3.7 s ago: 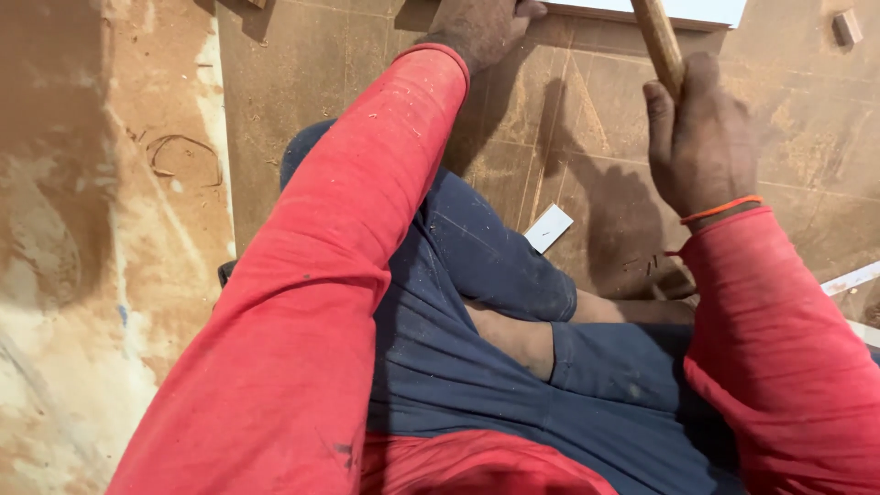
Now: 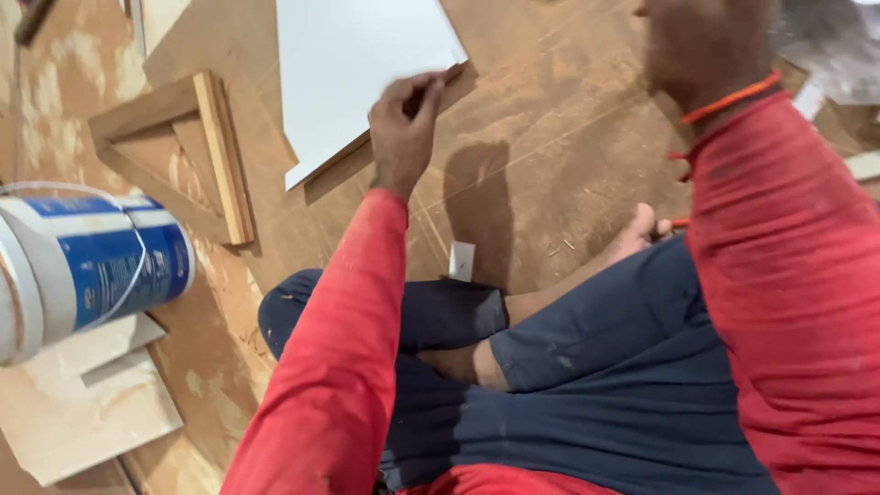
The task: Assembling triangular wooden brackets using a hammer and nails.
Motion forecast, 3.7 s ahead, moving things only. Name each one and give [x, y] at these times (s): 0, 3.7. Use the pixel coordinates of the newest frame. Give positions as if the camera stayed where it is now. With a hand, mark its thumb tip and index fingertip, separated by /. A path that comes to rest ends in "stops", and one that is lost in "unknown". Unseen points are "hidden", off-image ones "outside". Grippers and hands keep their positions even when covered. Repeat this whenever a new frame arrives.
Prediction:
stack of white triangular boards: [355, 69] [328, 132]
right hand: outside/[658, 10] [682, 40]/[704, 40]

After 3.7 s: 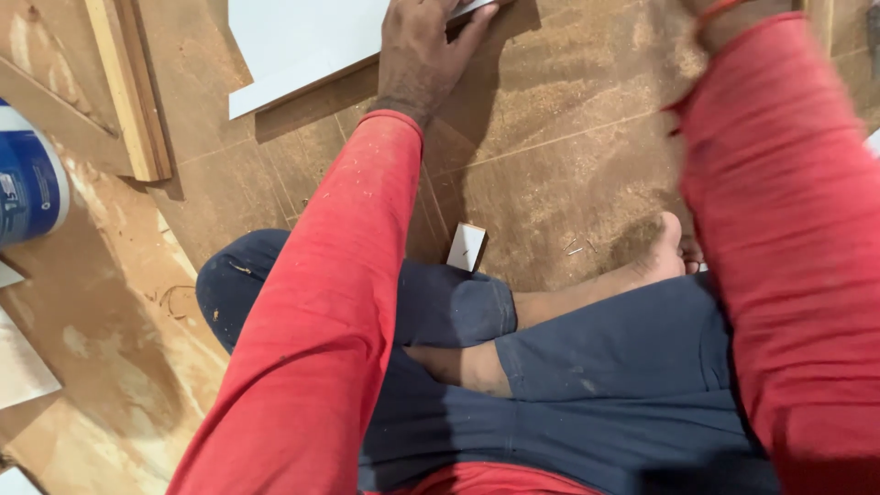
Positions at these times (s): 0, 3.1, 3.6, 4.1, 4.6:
wooden-handled hammer: hidden [609, 19] outside outside outside
stack of white triangular boards: [314, 39] [354, 60] [331, 4] outside outside
left hand: [488, 9]/outside [485, 14]/[459, 9] [477, 18]/outside [478, 7]/outside [479, 1]/outside
right hand: [759, 9]/[778, 15] [688, 85]/[736, 59] outside outside outside

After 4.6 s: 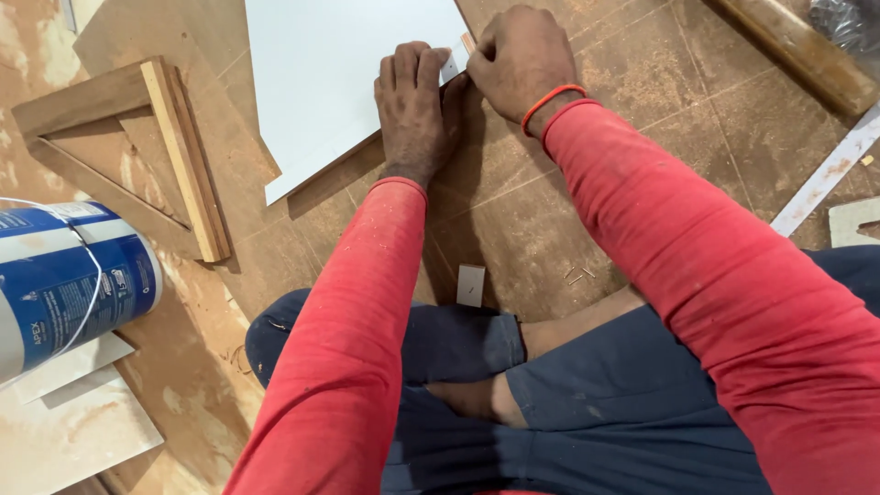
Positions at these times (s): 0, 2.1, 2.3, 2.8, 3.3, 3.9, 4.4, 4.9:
wooden-handled hammer: [795, 49] [795, 49] outside outside [80, 433] [161, 395] [131, 424] [92, 462]
stack of white triangular boards: [337, 71] [379, 10] [379, 10] [379, 10] [418, 78] [438, 49] [429, 70] [418, 78]
small narrow white plywood block: [467, 44] hidden hidden [555, 328] stops
small metal nail: hidden hidden hidden [310, 174] [329, 162] [348, 151] [364, 141] [364, 141]
left hand: [460, 76]/[444, 53] [654, 248]/[647, 232] [618, 242]/[615, 227] [327, 158]/[326, 157] [344, 159]/[341, 157] [347, 149]/[325, 136] [358, 164]/[335, 152] [352, 160]/[333, 144]
right hand: [476, 54]/[483, 59] outside outside [578, 82]/[608, 75] [454, 238]/[477, 235] [469, 233]/[500, 217] [470, 209]/[510, 210] [453, 238]/[479, 227]

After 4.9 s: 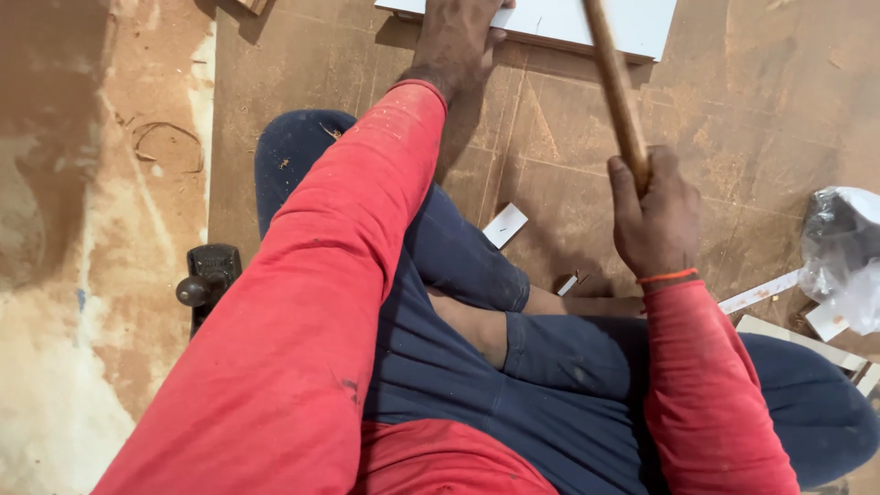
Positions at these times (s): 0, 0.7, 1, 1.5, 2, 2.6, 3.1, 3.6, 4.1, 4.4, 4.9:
wooden-handled hammer: [613, 76] [746, 164] [615, 73] [619, 80] [645, 88] [752, 257] [790, 260] outside [738, 237] [666, 101] [530, 101]
stack of white triangular boards: [564, 19] [581, 21] [575, 20] [566, 16] [573, 7] outside outside outside [581, 0] [583, 12] [590, 7]
left hand: [500, 28]/outside [499, 41]/[504, 15] [499, 41]/[504, 15] [497, 38]/outside [496, 32]/outside [546, 110]/[565, 99] [594, 291]/[589, 285] [470, 10]/outside [459, 5]/outside [468, 18]/[472, 12] [469, 22]/outside
right hand: [611, 164]/[631, 172] [861, 133]/[796, 116] [624, 157]/[640, 161] [622, 163]/[644, 172] [655, 172]/[683, 167] [826, 168]/[803, 176] outside/[853, 201] outside [646, 194]/[627, 209] [594, 201]/[595, 208] [543, 205]/[559, 201]

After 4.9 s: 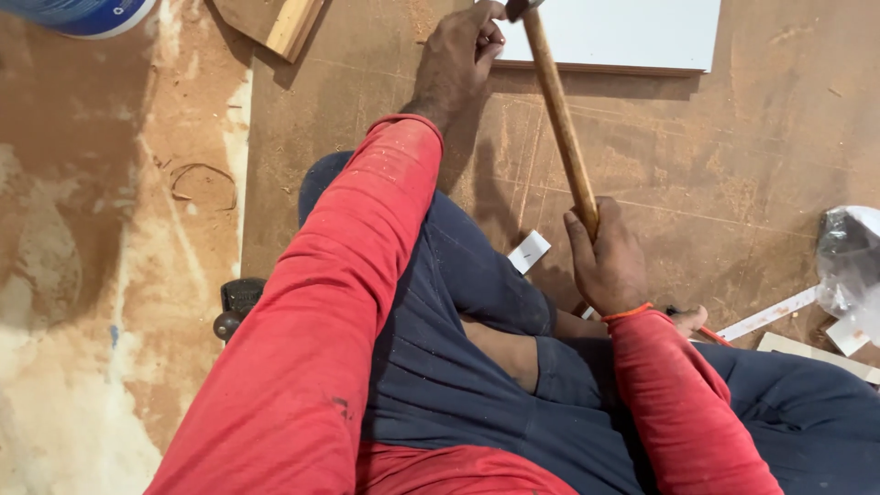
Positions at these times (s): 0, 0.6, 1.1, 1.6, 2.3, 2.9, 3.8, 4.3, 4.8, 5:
wooden-handled hammer: [560, 117] [584, 105] [597, 99] [587, 115] [566, 130] [569, 129] [739, 127] [812, 277] [760, 151] [574, 85]
stack of white triangular boards: [612, 30] [616, 24] [614, 14] [618, 24] outside outside outside outside stops
left hand: [499, 44]/[504, 19] [502, 56]/[504, 14] [469, 64]/[479, 36] [479, 60]/[482, 16] [482, 66]/[466, 5] [478, 62]/[467, 21] [477, 64]/[465, 33] [478, 62]/[464, 33] [479, 61]/[463, 28] [480, 62]/[464, 23]
right hand: [572, 216]/[587, 211] [581, 213]/[597, 211] [589, 211]/[601, 212] [585, 224]/[597, 222] [566, 227]/[585, 222] [568, 224]/[585, 223] [592, 216]/[602, 202] [654, 238]/[648, 224] [613, 189]/[617, 193] [568, 199]/[585, 193]

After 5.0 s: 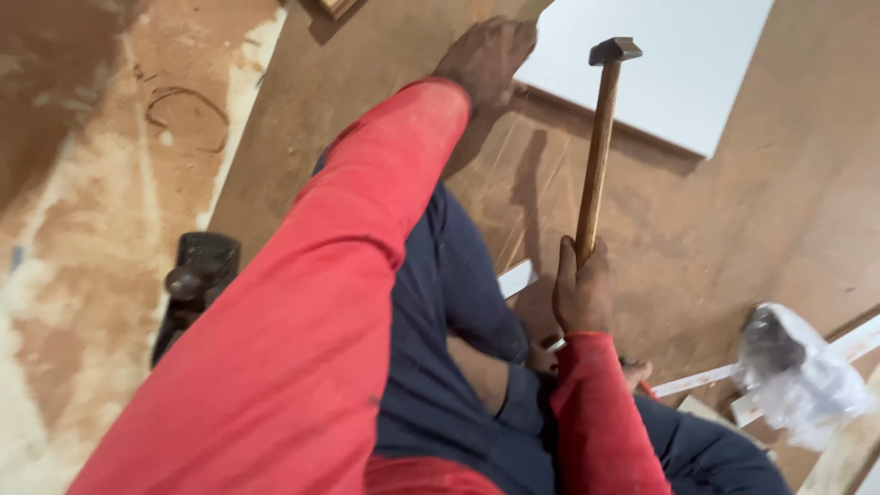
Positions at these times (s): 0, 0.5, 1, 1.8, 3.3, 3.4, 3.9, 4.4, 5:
wooden-handled hammer: [600, 144] [588, 150] [713, 173] [612, 145] [751, 228] [653, 193] [610, 157] [639, 175] outside
stack of white triangular boards: [649, 60] [649, 63] [644, 68] [648, 85] [611, 93] [615, 99] [635, 110] [624, 109] outside
left hand: [519, 92]/[519, 52] [519, 92]/[522, 50] [524, 80]/[556, 69] [535, 99]/[549, 43] [550, 105]/[564, 80] [555, 108]/[571, 78] [562, 104]/[565, 72] [561, 109]/[565, 77] [790, 200]/[786, 129]
right hand: [564, 244]/[580, 242] [557, 241]/[566, 241] [600, 245]/[600, 249] [574, 217]/[587, 219] [684, 273]/[689, 272] [629, 252]/[642, 260] [593, 217]/[609, 223] [619, 233]/[634, 243] outside

